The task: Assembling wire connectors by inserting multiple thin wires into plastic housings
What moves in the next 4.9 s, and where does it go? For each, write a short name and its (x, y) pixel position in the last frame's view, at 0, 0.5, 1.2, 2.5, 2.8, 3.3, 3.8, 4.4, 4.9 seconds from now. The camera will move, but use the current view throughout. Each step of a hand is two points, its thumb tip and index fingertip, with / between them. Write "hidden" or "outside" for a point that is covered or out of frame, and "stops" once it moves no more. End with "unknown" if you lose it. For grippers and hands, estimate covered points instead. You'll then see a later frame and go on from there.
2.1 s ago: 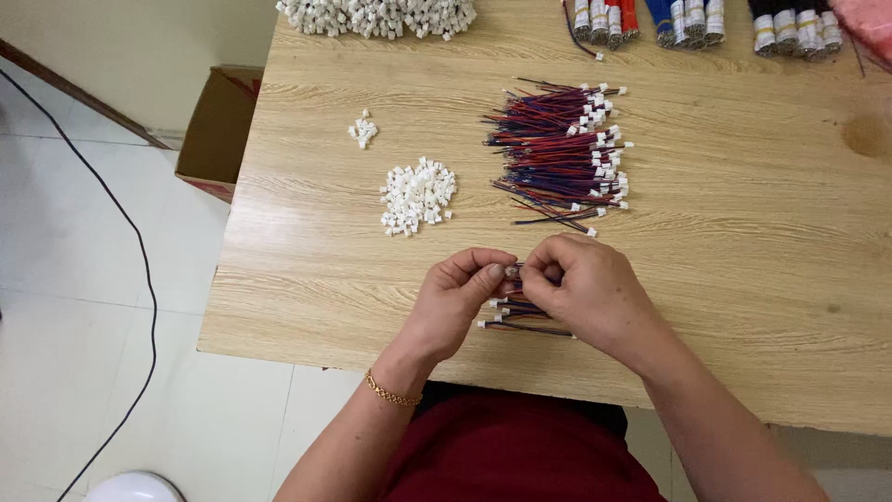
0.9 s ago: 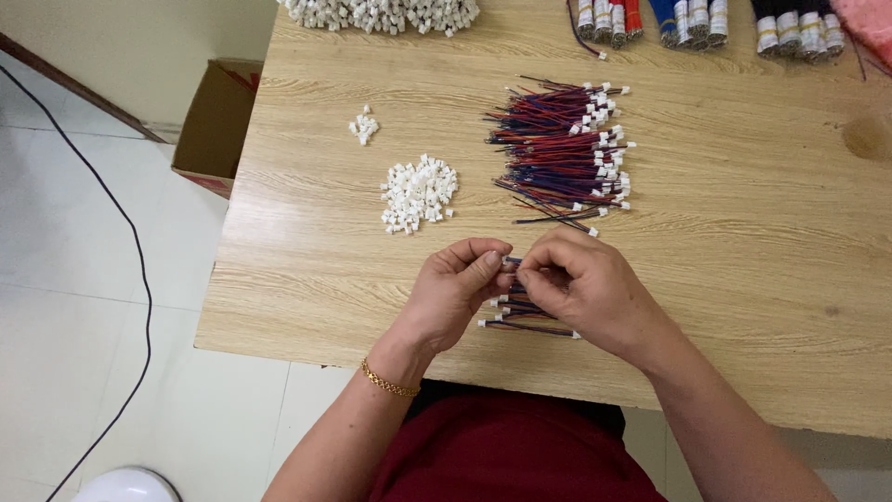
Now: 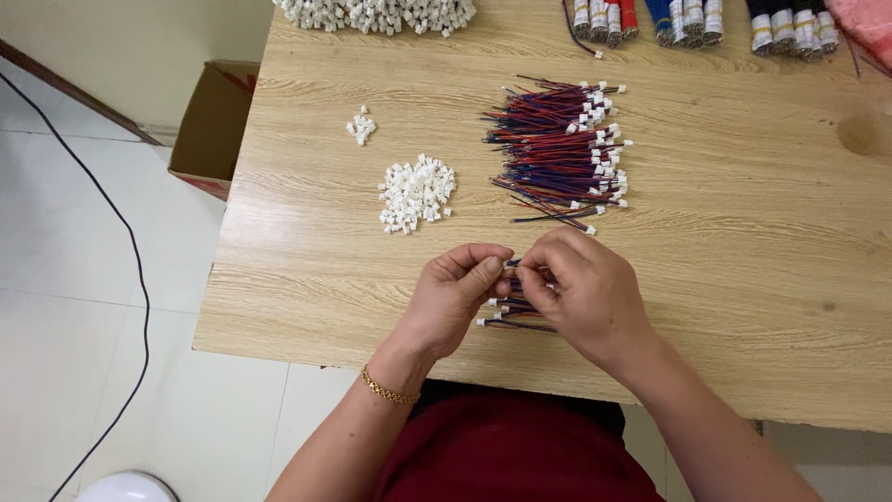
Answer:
red, blue and black wire set with white plug: hidden hidden hidden (547, 242) (538, 271) (518, 277) (558, 268) (552, 281) (551, 279)
left hand: (500, 258)/(509, 252) (497, 260)/(506, 253) (506, 270)/(517, 263) (543, 256)/(541, 211) (541, 274)/(555, 266) (525, 275)/(538, 272) (501, 283)/(507, 281) (518, 288)/(520, 292) (482, 268)/(494, 270)
right hand: (522, 267)/(529, 271) (523, 265)/(528, 271) (523, 277)/(525, 281) (588, 247)/(576, 225) (574, 277)/(568, 245) (544, 284)/(536, 253) (613, 267)/(614, 231) (538, 283)/(532, 275) (528, 288)/(528, 289)

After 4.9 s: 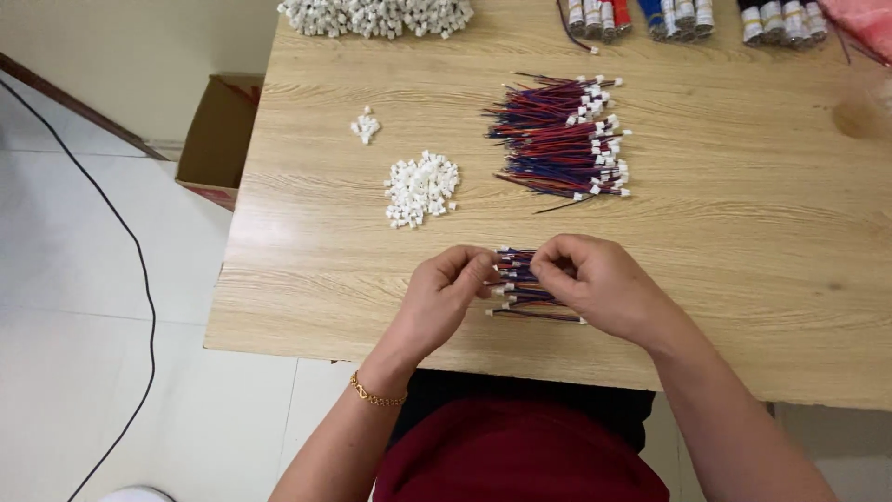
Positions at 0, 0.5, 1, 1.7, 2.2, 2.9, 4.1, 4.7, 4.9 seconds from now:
red, blue and black wire set with white plug: (557, 265) (544, 260) (531, 256) (564, 249) (563, 259) (557, 270) (547, 269) stops
left hand: (489, 257)/(501, 260) (500, 260)/(506, 262) (492, 255)/(494, 253) (458, 214)/(456, 211) (507, 262)/(505, 246) (503, 270)/(507, 258) (506, 267)/(509, 259) (502, 260)/(507, 251) (502, 260)/(507, 251)
right hand: (535, 275)/(535, 277) (526, 268)/(522, 272) (508, 261)/(506, 260) (538, 250)/(537, 253) (535, 267)/(536, 269) (526, 277)/(532, 283) (518, 268)/(519, 275) (524, 265)/(533, 266) (525, 264)/(536, 268)

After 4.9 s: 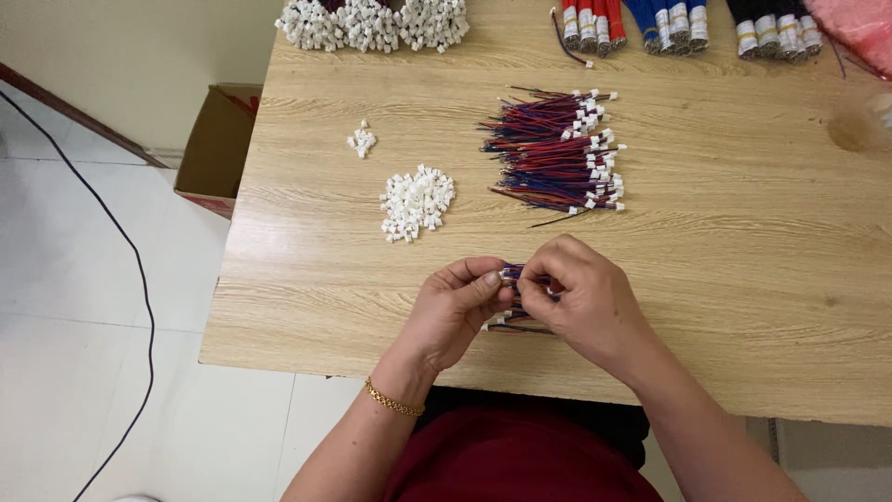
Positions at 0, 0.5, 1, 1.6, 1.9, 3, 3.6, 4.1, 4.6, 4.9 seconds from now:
red, blue and black wire set with white plug: hidden hidden (543, 202) (540, 200) (530, 243) (539, 268) (558, 268) (552, 267) (551, 280) (554, 278)
left hand: (497, 276)/(502, 266) (497, 277)/(501, 267) (477, 277)/(481, 268) (483, 258)/(484, 237) (537, 250)/(534, 211) (505, 272)/(514, 286) (499, 263)/(512, 264) (501, 266)/(506, 265) (452, 259)/(451, 244) (434, 240)/(425, 232)
right hand: (518, 281)/(529, 285) (511, 278)/(519, 281) (595, 216)/(599, 206) (586, 210)/(594, 198) (557, 256)/(564, 248) (545, 266)/(542, 256) (541, 277)/(539, 276) (536, 265)/(529, 259) (527, 279)/(526, 277) (529, 278)/(526, 281)

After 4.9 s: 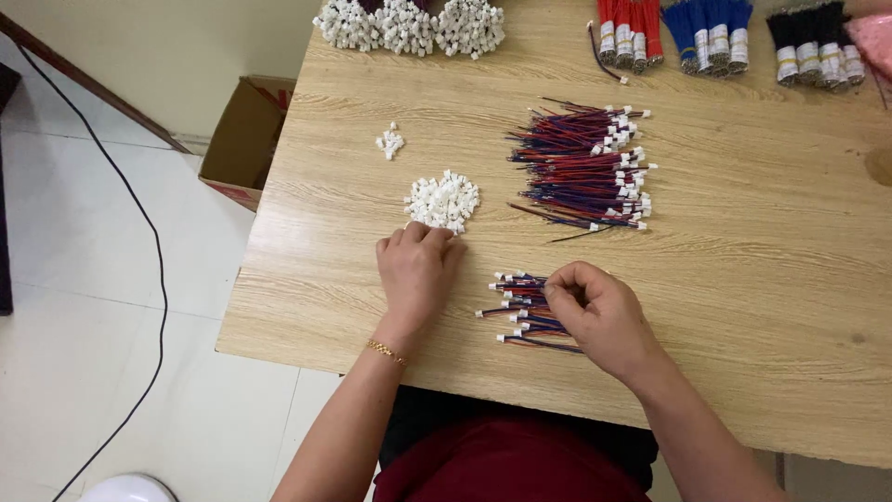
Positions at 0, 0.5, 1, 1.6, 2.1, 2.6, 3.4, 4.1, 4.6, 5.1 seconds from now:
red, blue and black wire set with white plug: (577, 294) (578, 293) (583, 295) (579, 301) (574, 304) (578, 305) (567, 311) (561, 307) (567, 309) (570, 308)
small white connector housing: hidden hidden (527, 279) (531, 288) (533, 293) (532, 296) (531, 306) (528, 289) stops
left hand: (457, 246)/(448, 238) (468, 241)/(465, 240) (518, 276)/(530, 270) (523, 286)/(534, 279) (525, 289)/(534, 282) (527, 290)/(534, 282) (525, 305)/(534, 297) (521, 287)/(529, 281) stops
right hand: (552, 293)/(548, 295) (553, 296)/(550, 296) (554, 295)/(556, 294) (553, 303)/(561, 302) (551, 299)/(558, 303) (552, 304)/(551, 304) (539, 313)/(543, 315) (545, 305)/(548, 303) (543, 299)/(550, 305) (550, 297)/(560, 306)

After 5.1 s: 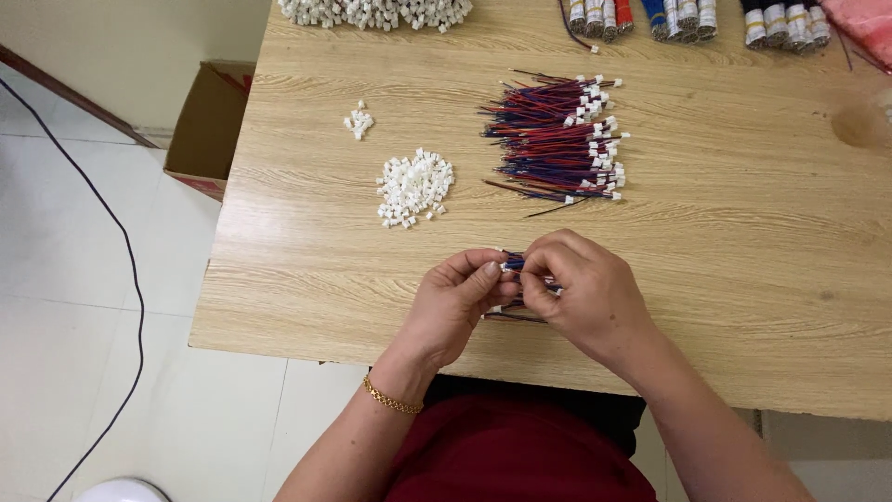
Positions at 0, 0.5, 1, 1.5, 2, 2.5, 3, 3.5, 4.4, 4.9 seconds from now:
red, blue and black wire set with white plug: (545, 280) (535, 279) (540, 256) hidden hidden hidden hidden hidden hidden hidden
red, blue and black wire set with white plug: hidden hidden (557, 193) (558, 201) (540, 254) (554, 250) (544, 267) (554, 260) (549, 263) (554, 256)
small white connector housing: (505, 266) (503, 266) (487, 253) hidden hidden hidden hidden hidden hidden hidden
left hand: (496, 266)/(504, 258) (497, 267)/(504, 258) (480, 267)/(482, 252) (511, 243)/(517, 197) (550, 253)/(565, 247) (489, 259)/(490, 276) (508, 268)/(511, 270) (496, 254)/(506, 258) (482, 262)/(472, 240) (444, 211)/(442, 214)
right hand: (525, 270)/(534, 278) (513, 273)/(519, 275) (603, 214)/(613, 197) (613, 219)/(615, 206) (576, 258)/(570, 242) (620, 243)/(618, 234) (525, 267)/(523, 262) (534, 263)/(534, 266) (521, 262)/(522, 256) (526, 255)/(525, 254)

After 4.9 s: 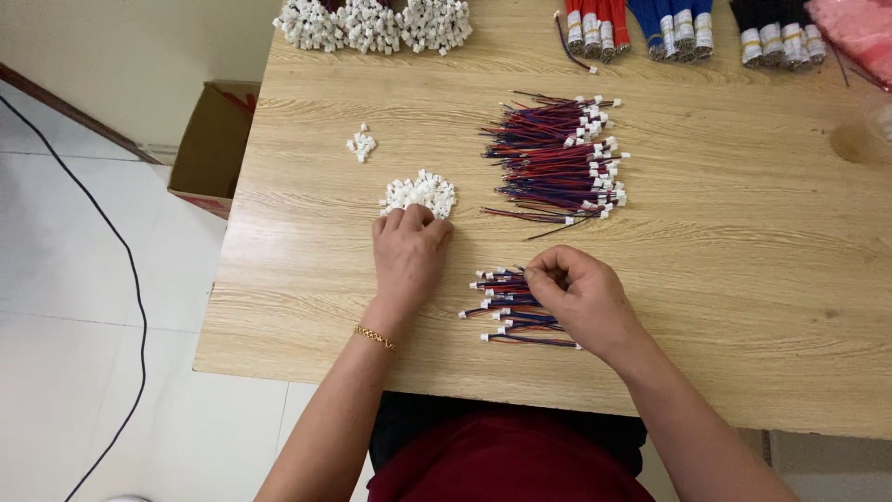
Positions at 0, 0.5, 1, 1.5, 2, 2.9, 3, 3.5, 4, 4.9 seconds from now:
red, blue and black wire set with white plug: (557, 276) (562, 285) (567, 283) (564, 291) (555, 295) (548, 301) (546, 302) (544, 304) (547, 303) (536, 275)
small white connector housing: hidden hidden (478, 253) (507, 279) (505, 288) (511, 296) (510, 297) (504, 288) (506, 290) (494, 271)
left hand: (447, 231)/(445, 233) (442, 237)/(448, 233) (476, 254)/(480, 249) (503, 281)/(508, 266) (503, 292)/(509, 274) (506, 297)/(511, 283) (508, 297)/(513, 283) (499, 291)/(504, 280) (503, 292)/(508, 280) (482, 286)/(487, 275)
right hand: (530, 276)/(529, 275) (534, 290)/(532, 290) (539, 288)/(540, 287) (535, 296)/(538, 299) (528, 300)/(532, 301) (522, 305)/(529, 306) (519, 302)/(526, 308) (521, 304)/(513, 293) (524, 295)/(532, 304) (585, 236)/(591, 229)

